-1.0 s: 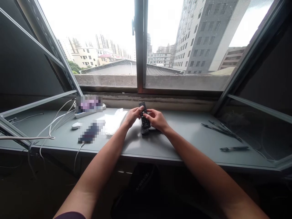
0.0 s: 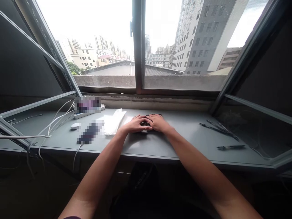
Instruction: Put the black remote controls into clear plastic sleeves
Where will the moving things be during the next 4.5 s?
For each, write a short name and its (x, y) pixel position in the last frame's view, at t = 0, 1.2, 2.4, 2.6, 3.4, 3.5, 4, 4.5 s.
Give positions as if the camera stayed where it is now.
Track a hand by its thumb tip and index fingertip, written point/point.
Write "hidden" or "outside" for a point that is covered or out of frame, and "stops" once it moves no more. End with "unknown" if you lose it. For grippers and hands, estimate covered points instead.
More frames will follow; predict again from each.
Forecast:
left hand: (150, 129)/(149, 121) (148, 134)/(149, 121) (148, 133)/(150, 121) (148, 133)/(150, 122) (148, 133)/(149, 123) (148, 132)/(149, 123) (131, 113)/(125, 110) (133, 115)/(127, 114)
right hand: (147, 120)/(146, 117) (146, 121)/(146, 117) (143, 126)/(146, 118) (143, 126)/(146, 118) (143, 126)/(145, 119) (143, 125)/(145, 119) (144, 120)/(147, 118) (144, 120)/(147, 119)

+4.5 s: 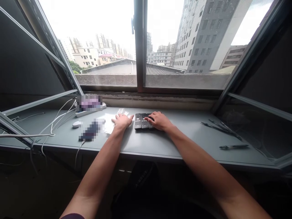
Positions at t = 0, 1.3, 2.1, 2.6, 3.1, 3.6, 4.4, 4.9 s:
clear plastic sleeve: (120, 118) (139, 109) (139, 109) (135, 109) (134, 109) (131, 110) (130, 111) (132, 111)
left hand: (134, 113)/(128, 112) (139, 107)/(141, 106) (140, 107)/(141, 106) (138, 107)/(140, 107) (140, 108)/(144, 108) (137, 107)/(143, 110) (133, 109)/(138, 109) (135, 110)/(140, 108)
right hand: (145, 118)/(148, 118) (150, 111)/(145, 106) (148, 114)/(142, 108) (147, 114)/(142, 111) (145, 117)/(139, 112) (143, 119)/(138, 113) (141, 121)/(134, 117) (142, 119)/(137, 114)

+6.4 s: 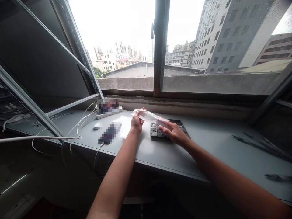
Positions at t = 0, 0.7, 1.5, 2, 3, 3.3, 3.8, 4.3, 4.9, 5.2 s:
black remote control: (183, 128) (183, 128) (183, 128) (183, 128) (186, 119) (181, 119) (182, 118) (170, 129) (168, 122) (168, 125)
left hand: (140, 110)/(144, 109) (131, 110)/(137, 107) (135, 106)/(143, 106) (146, 110)/(146, 109) (147, 110)/(148, 110) (147, 110)/(148, 110) (145, 110)/(146, 110) (142, 108)/(143, 109) (142, 108)/(143, 108) (147, 108)/(148, 109)
right hand: (159, 128)/(155, 119) (158, 130)/(155, 118) (158, 125)/(156, 114) (175, 116)/(174, 112) (188, 116)/(182, 114) (182, 114)/(177, 115) (181, 115)/(178, 114) (173, 123)/(169, 120) (169, 121)/(168, 125) (170, 122)/(167, 125)

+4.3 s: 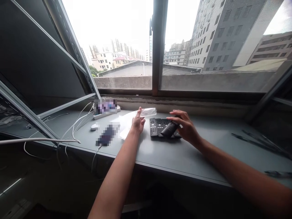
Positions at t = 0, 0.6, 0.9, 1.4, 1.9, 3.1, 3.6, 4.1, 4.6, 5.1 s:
black remote control: (170, 128) (168, 121) (169, 125) (163, 121) (161, 119) (160, 118) (158, 121) (160, 117) (157, 119) (155, 118)
clear plastic sleeve: (144, 113) (144, 112) (146, 113) (146, 111) (152, 110) (153, 111) (154, 113) (157, 112) (155, 118) (155, 119)
left hand: (140, 107)/(142, 109) (141, 107)/(141, 107) (146, 107)/(147, 108) (159, 118)/(161, 114) (155, 113)/(156, 113) (159, 116)/(160, 115) (155, 112)/(158, 111) (159, 115)/(162, 112) (154, 113)/(157, 110) (149, 111)/(152, 107)
right hand: (173, 122)/(169, 119) (169, 120)/(167, 124) (170, 121)/(167, 125) (165, 126)/(163, 118) (165, 125)/(164, 123) (166, 130)/(165, 120) (164, 132)/(165, 124) (166, 128)/(164, 123) (166, 129)/(162, 120) (166, 128)/(162, 122)

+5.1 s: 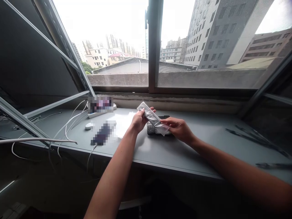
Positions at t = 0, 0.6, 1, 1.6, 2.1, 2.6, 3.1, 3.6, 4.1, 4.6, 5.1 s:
black remote control: (151, 116) (151, 115) (145, 113) (154, 117) (158, 117) (155, 113) (164, 111) (177, 121) (178, 124) (178, 124) hidden
clear plastic sleeve: (152, 117) (153, 117) (148, 114) (154, 116) (157, 115) (154, 112) (164, 111) (177, 121) (178, 124) (178, 124) hidden
clear plastic sleeve: hidden hidden hidden hidden hidden hidden hidden hidden (132, 118) (135, 110) (154, 111)
left hand: (146, 109)/(149, 105) (150, 110)/(151, 110) (141, 108)/(142, 106) (155, 111)/(156, 114) (159, 116)/(163, 119) (156, 114)/(160, 115) (150, 107)/(155, 111) (146, 114)/(147, 115) (144, 118)/(144, 119) (143, 114)/(140, 105) (153, 112)/(143, 101)
right hand: (163, 126)/(159, 120) (164, 125)/(159, 121) (161, 130)/(162, 111) (161, 130)/(158, 119) (165, 125)/(160, 121) (168, 120)/(163, 114) (171, 115)/(169, 105) (178, 125)/(179, 116) (177, 119)/(180, 121) (176, 117)/(178, 117) (161, 126)/(162, 112)

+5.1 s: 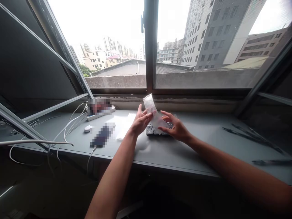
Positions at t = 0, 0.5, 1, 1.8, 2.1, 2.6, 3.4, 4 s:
clear plastic sleeve: (152, 113) (151, 117) (150, 114) (151, 116) (145, 114) (145, 117) (143, 116) (149, 114)
left hand: (151, 113)/(141, 103) (153, 115)/(156, 113) (151, 112)/(152, 112) (145, 108)/(150, 107) (133, 108)/(137, 106) (128, 110)/(134, 107) (127, 109)/(135, 107) (142, 107)/(144, 109)
right hand: (159, 127)/(160, 113) (167, 120)/(161, 118) (166, 123)/(160, 117) (160, 131)/(157, 113) (160, 133)/(157, 114) (160, 132)/(155, 116) (160, 134)/(154, 120) (169, 120)/(160, 117)

